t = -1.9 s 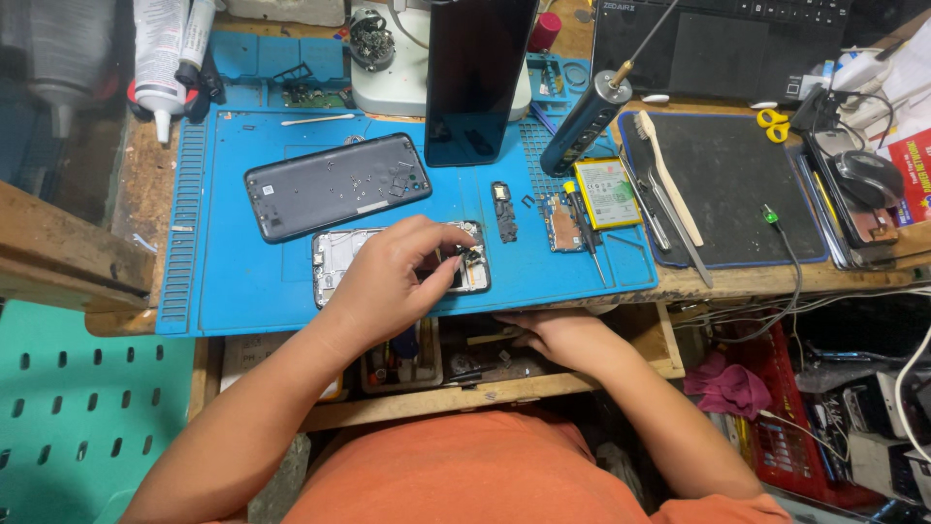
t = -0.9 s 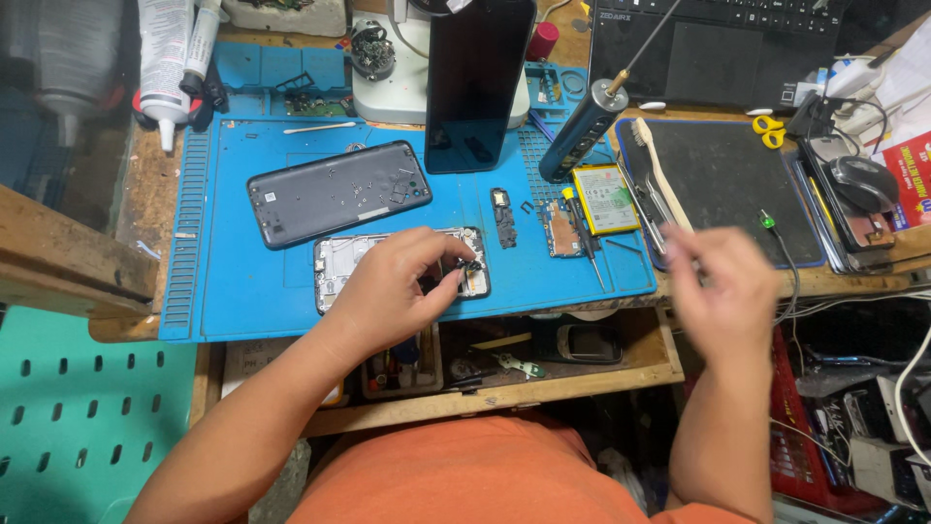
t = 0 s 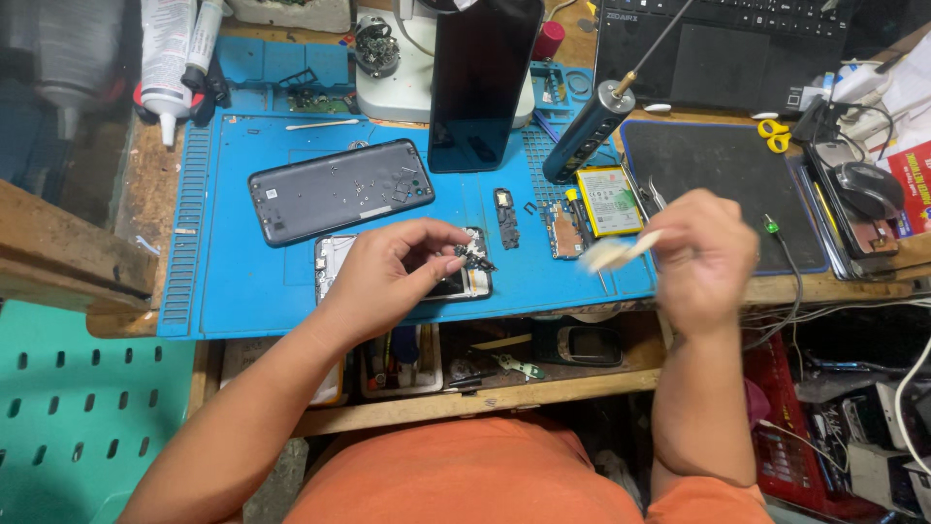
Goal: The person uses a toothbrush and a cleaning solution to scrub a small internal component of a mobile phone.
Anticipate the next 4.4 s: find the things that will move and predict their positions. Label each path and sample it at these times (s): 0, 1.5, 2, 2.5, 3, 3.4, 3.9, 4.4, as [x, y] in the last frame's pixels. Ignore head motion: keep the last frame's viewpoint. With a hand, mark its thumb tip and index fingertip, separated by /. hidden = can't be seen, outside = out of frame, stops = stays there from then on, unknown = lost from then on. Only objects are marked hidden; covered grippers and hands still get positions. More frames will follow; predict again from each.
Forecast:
cream toothbrush: [643, 243] [533, 269] [573, 253] [553, 278] [524, 267] [553, 267] [507, 272] [557, 225]
small phone circuit board: [474, 258] [473, 283] [476, 275] [492, 268] [474, 270] [460, 268] [468, 270] [473, 273]
left hand: [459, 264]/[466, 244] [462, 284]/[470, 273] [457, 278]/[464, 267] [469, 290]/[470, 285] [458, 268]/[460, 256] [449, 269]/[457, 264] [456, 274]/[460, 267] [459, 274]/[464, 272]
right hand: [659, 230]/[654, 241] [574, 214]/[602, 243] [608, 205]/[622, 237] [529, 274]/[533, 257] [490, 268]/[495, 262] [566, 220]/[568, 234] [532, 222]/[555, 245] [595, 193]/[617, 223]

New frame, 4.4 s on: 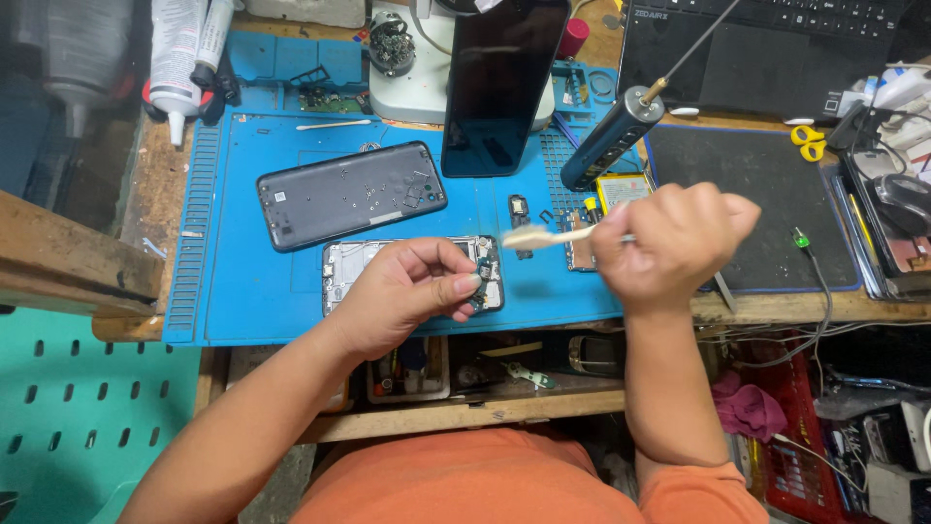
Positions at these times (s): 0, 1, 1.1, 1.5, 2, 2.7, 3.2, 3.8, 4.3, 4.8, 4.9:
cream toothbrush: [570, 236] [586, 295] [570, 304] [529, 347] [526, 344] [552, 355] [572, 345] [520, 338] [485, 305] [463, 301] [465, 309]
small phone circuit board: [482, 281] [482, 270] [485, 266] [486, 271] [490, 276] [487, 280] [493, 273] [488, 274] [418, 211] [284, 170] [257, 168]
opened phone chassis: [409, 274] [409, 274] [409, 274] [409, 274] [409, 274] [409, 274] [409, 274] [409, 274] [414, 277] [400, 280] [385, 275]
left hand: [467, 281]/[471, 279] [470, 274]/[472, 265] [471, 278]/[477, 265] [476, 286]/[483, 269] [478, 291]/[489, 273] [480, 290]/[491, 276] [478, 290]/[489, 272] [480, 296]/[489, 276] [410, 229]/[413, 209] [276, 188]/[264, 170] [251, 189]/[233, 173]
right hand: [612, 203]/[633, 234] [512, 269]/[511, 249] [502, 278]/[501, 260] [519, 279]/[495, 267] [519, 280]/[505, 270] [516, 281]/[498, 272] [506, 288]/[511, 271] [510, 280]/[506, 271] [488, 329]/[493, 235] [469, 315]/[457, 229] [465, 317]/[453, 225]

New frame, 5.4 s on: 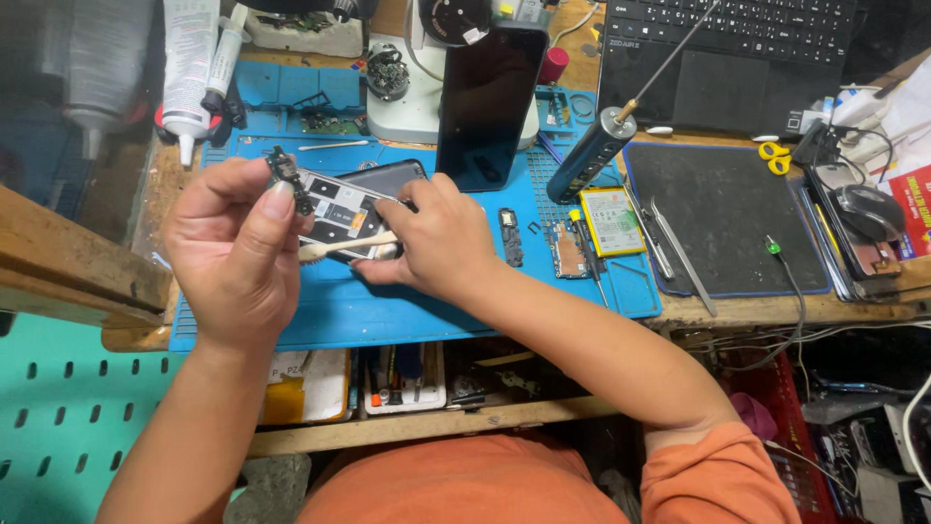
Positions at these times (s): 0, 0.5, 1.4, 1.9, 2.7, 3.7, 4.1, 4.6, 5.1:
cream toothbrush: [354, 243] [565, 282] [499, 309] [473, 314] [610, 251] [602, 239] [753, 258] [854, 298] [889, 413]
small phone circuit board: [288, 178] [442, 238] [471, 280] [470, 285] [475, 288] [467, 297] [468, 291] stops
left hand: [278, 197]/[263, 180] [432, 256]/[439, 237] [465, 293]/[471, 278] [465, 296]/[472, 285] [461, 303]/[480, 270] [446, 317]/[455, 296] [461, 312]/[446, 297] [462, 310]/[462, 285] [460, 307]/[467, 281]
right hand: [360, 271]/[375, 202] [537, 242]/[536, 220] [490, 284]/[485, 273] [501, 282]/[483, 276] [582, 239]/[585, 225] [597, 235]/[600, 209] [732, 261]/[751, 246] [810, 297]/[832, 282] [880, 367]/[855, 347]

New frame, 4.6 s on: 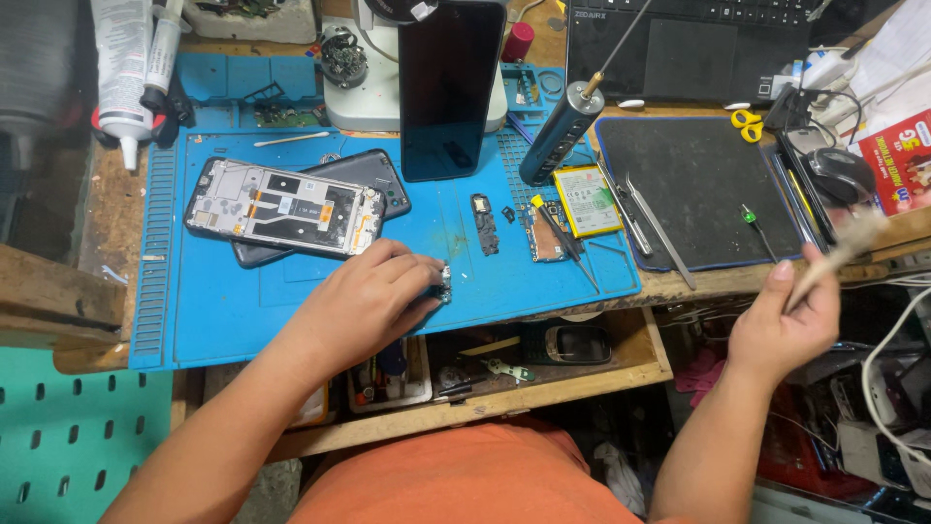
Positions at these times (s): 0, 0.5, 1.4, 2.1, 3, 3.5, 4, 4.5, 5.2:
cream toothbrush: [823, 268] [861, 379] [802, 229] [607, 280] [510, 294] [719, 219] [796, 177] [507, 274] [497, 265]
clear glass bottle with pink cap: hidden hidden [768, 190] [587, 240] [526, 236] [650, 212] [749, 163] [737, 170] [737, 170]
right hand: [781, 269]/[801, 253] [850, 334]/[826, 315] [713, 226]/[785, 218] [588, 283]/[598, 212] [554, 242]/[485, 221] [624, 262]/[691, 174] [707, 184]/[788, 141] [533, 292]/[516, 269] [523, 279]/[496, 262]

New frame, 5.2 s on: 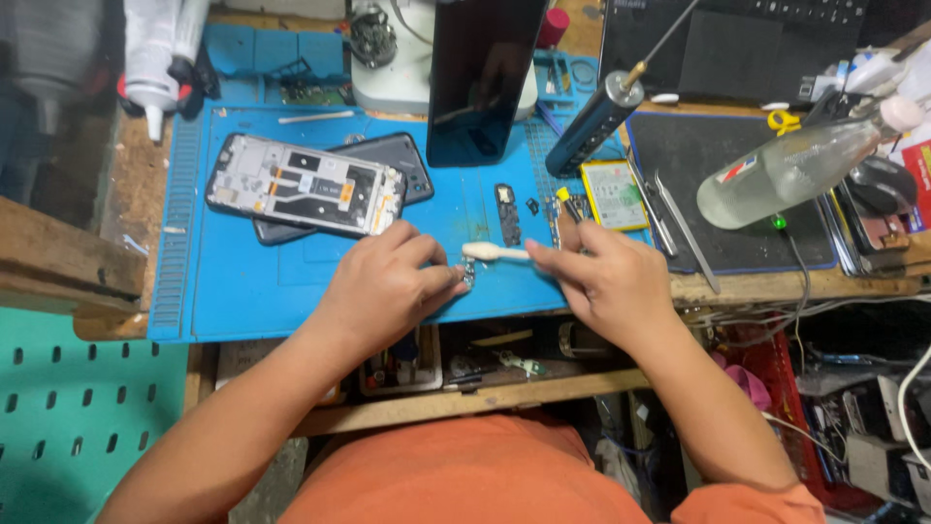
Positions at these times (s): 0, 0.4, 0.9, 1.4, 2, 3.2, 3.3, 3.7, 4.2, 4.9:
cream toothbrush: [524, 255] [528, 247] [525, 265] [525, 256] [537, 266] [535, 256] [531, 260] [895, 254] [849, 176] [574, 272]
clear glass bottle with pink cap: [793, 170] [793, 170] [793, 170] [793, 170] [793, 170] [793, 170] [793, 170] [793, 170] [790, 165] [600, 230]
left hand: [462, 292]/[450, 281] [463, 293]/[450, 282] [462, 292]/[449, 283] [460, 293]/[445, 284] [456, 289]/[437, 284] [442, 272]/[434, 265] [443, 268]/[431, 256] [446, 269]/[443, 256] [446, 275]/[448, 251] [456, 284]/[465, 225]
right hand: [549, 271]/[523, 251] [547, 269]/[526, 251] [553, 267]/[529, 252] [553, 269]/[524, 254] [570, 273]/[538, 257] [583, 273]/[542, 247] [578, 278]/[532, 254] [783, 220]/[884, 204] [735, 181]/[840, 133] [595, 276]/[566, 213]

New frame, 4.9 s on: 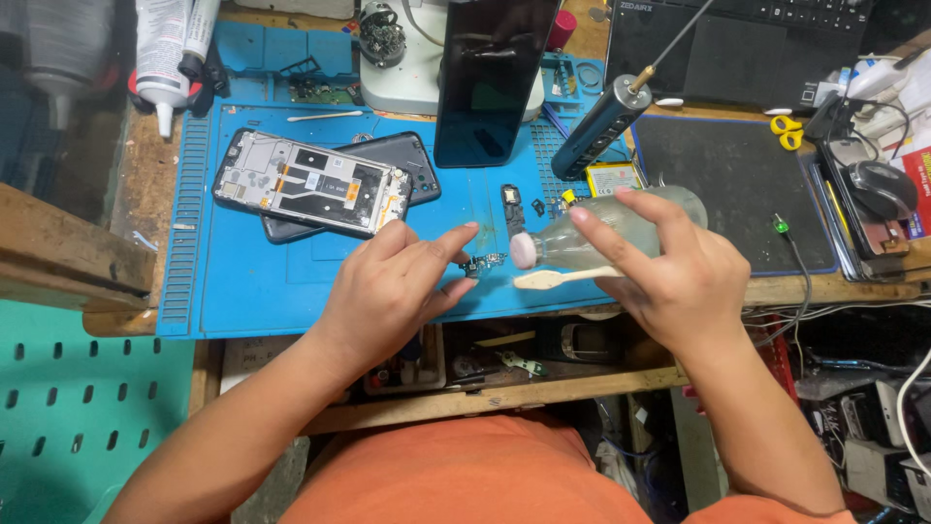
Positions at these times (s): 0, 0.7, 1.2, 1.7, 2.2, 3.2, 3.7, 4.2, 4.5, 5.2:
cream toothbrush: [582, 275] [595, 259] [875, 193] [890, 232] [511, 263] [514, 258] [511, 258] [491, 257] [498, 263] [515, 264]
small phone circuit board: [482, 262] [481, 263] [465, 261] [465, 262] [464, 263] [463, 261] [462, 266] [455, 264] [460, 270] [455, 260]
clear glass bottle with pink cap: [611, 233] [613, 227] [807, 184] [803, 174] stops
left hand: [464, 284]/[475, 226] [463, 284]/[474, 226] [450, 279]/[459, 223] [441, 276]/[447, 267] [443, 275]/[449, 270] [438, 278]/[447, 275] [433, 302]/[447, 272] stops
right hand: [601, 279]/[575, 216] [594, 266]/[596, 196] [752, 199]/[862, 151] [815, 214]/[911, 187] [551, 288]/[513, 264] [549, 277]/[518, 263] [532, 270]/[515, 266] [525, 269]/[502, 263] [533, 269]/[508, 262] [552, 283]/[522, 270]

